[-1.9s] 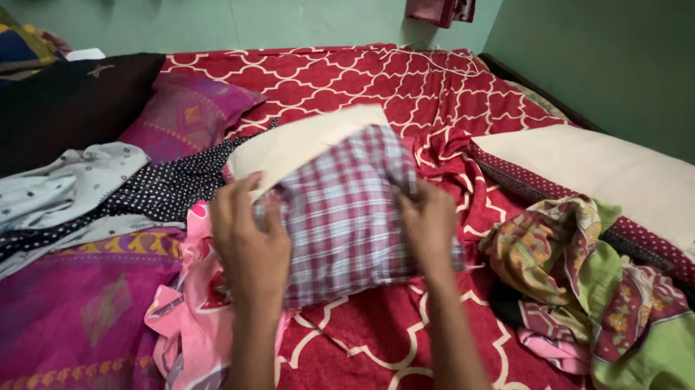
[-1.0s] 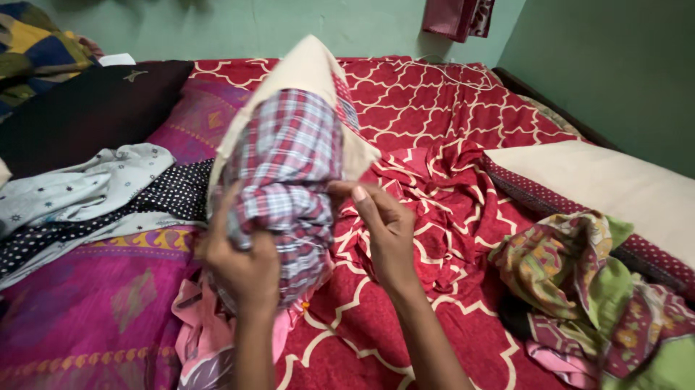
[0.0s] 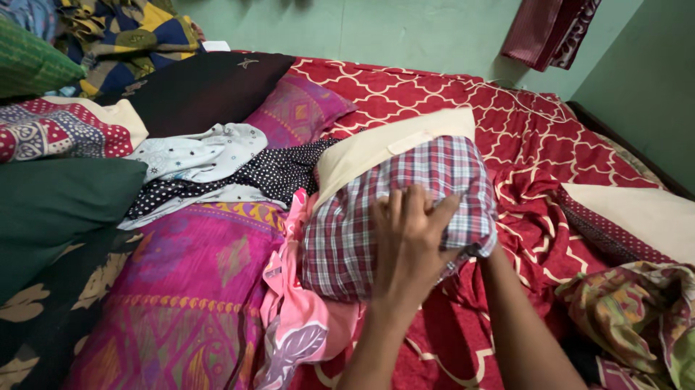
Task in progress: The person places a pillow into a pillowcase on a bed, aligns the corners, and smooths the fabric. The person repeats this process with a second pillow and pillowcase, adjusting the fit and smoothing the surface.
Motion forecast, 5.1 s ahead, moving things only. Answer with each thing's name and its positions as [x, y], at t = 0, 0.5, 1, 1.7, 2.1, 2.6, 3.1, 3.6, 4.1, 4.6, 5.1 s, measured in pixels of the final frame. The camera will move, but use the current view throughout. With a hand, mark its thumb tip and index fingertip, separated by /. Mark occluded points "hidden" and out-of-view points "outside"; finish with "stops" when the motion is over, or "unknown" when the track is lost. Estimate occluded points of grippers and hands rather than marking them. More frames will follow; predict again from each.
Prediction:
plaid pillow: [386, 206] [395, 233] [393, 203] [388, 210] [383, 232] [388, 236] [408, 234] [443, 222] [455, 238] [442, 243] [409, 250]
cream pillowcase: [386, 143] [402, 164] [398, 141] [407, 148] [397, 167] [402, 166] [406, 170] [408, 174] [412, 180] [419, 186] [421, 183]
left hand: [478, 244]/[454, 195] [462, 255]/[477, 221] [455, 190]/[459, 181] [455, 224]/[463, 195] [449, 243]/[467, 221] [320, 214]/[315, 197] [340, 208]/[337, 209] [375, 224]/[374, 220] [389, 217]/[367, 198] [381, 217]/[387, 194] [351, 211]/[356, 189]
right hand: [455, 193]/[450, 180] [445, 251]/[447, 237] [478, 236]/[467, 245] [472, 237]/[464, 248] [473, 253]/[479, 259] [436, 252]/[457, 213] [354, 298]/[376, 208] [395, 208]/[396, 183] [387, 251]/[401, 212] [500, 242]/[499, 226] [453, 242]/[465, 233]

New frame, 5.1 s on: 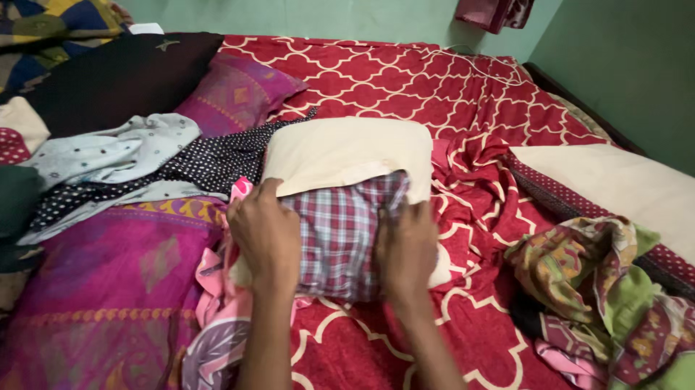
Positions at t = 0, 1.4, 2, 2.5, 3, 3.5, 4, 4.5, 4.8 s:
plaid pillow: [342, 233] [329, 247] [376, 240] [403, 194] [428, 225] [387, 212] [404, 207] [430, 218] [423, 207]
cream pillowcase: [350, 163] [344, 180] [362, 175] [343, 157] [335, 185] [329, 185] [337, 188] [347, 184] [346, 186]
left hand: [275, 198]/[279, 174] [260, 196]/[253, 178] [338, 206]/[359, 176] [295, 193]/[301, 159] [396, 207]/[380, 195] [370, 219]/[381, 193] [360, 216]/[405, 191] [363, 229]/[348, 223] [335, 215]/[328, 183]
right hand: [389, 221]/[401, 210] [351, 236]/[368, 206] [375, 256]/[382, 248] [332, 186]/[337, 154] [386, 250]/[391, 237] [436, 236]/[416, 224] [421, 258]/[431, 245] [436, 227]/[450, 220] [449, 205]/[456, 210]

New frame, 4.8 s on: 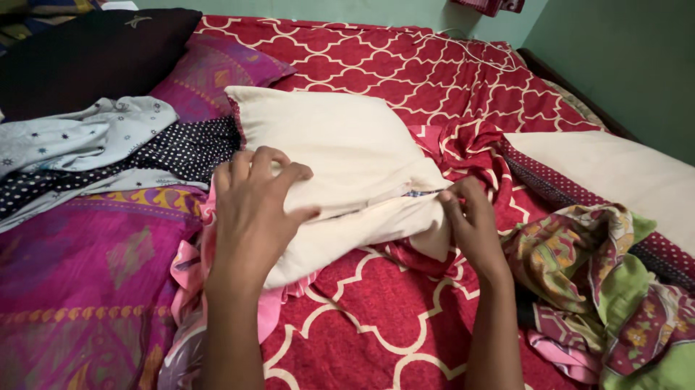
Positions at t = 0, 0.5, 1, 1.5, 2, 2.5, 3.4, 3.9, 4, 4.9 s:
plaid pillow: [413, 194] [255, 203] [256, 219] [291, 232] [284, 231] [281, 235] [256, 248] [272, 266] [271, 270] hidden
cream pillowcase: [331, 173] [319, 170] [315, 178] [342, 185] [341, 186] [334, 186] [338, 188] [347, 203] [343, 207] [339, 186]
left hand: [318, 204]/[309, 169] [187, 187]/[196, 161] [184, 191]/[189, 176] [240, 200]/[248, 190] [232, 216]/[232, 186] [388, 207]/[399, 201] [353, 226]/[355, 225] [350, 237]/[349, 235] [350, 242]/[347, 233] [336, 211]/[335, 206]
right hand: [441, 193]/[448, 198] [417, 195]/[396, 202] [395, 222]/[389, 197] [434, 218]/[436, 205] [443, 223]/[443, 205] [433, 219]/[432, 214] [408, 232]/[401, 231] [348, 262]/[369, 241] [350, 266]/[369, 246] [361, 227]/[362, 212]

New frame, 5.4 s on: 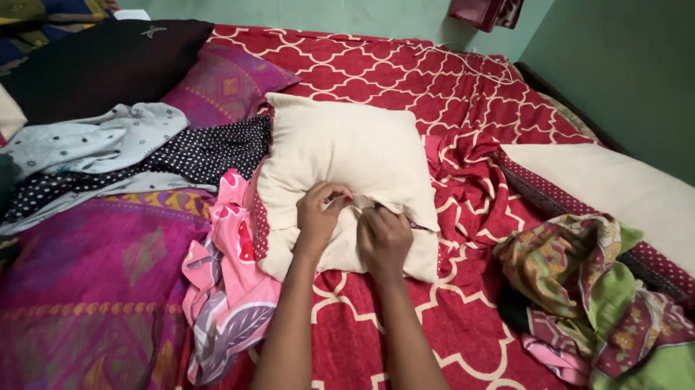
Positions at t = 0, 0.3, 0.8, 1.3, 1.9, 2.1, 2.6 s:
left hand: [346, 198]/[346, 194] [343, 193]/[345, 188] [367, 228]/[363, 201] [368, 219]/[354, 205] [359, 207]/[350, 201] [359, 205]/[348, 202] [349, 204]/[334, 196]
right hand: [364, 219]/[364, 213] [362, 229]/[361, 219] [378, 211]/[379, 210] [380, 206]/[379, 203] [377, 204]/[378, 198] [375, 201]/[379, 199] [362, 200]/[366, 192]

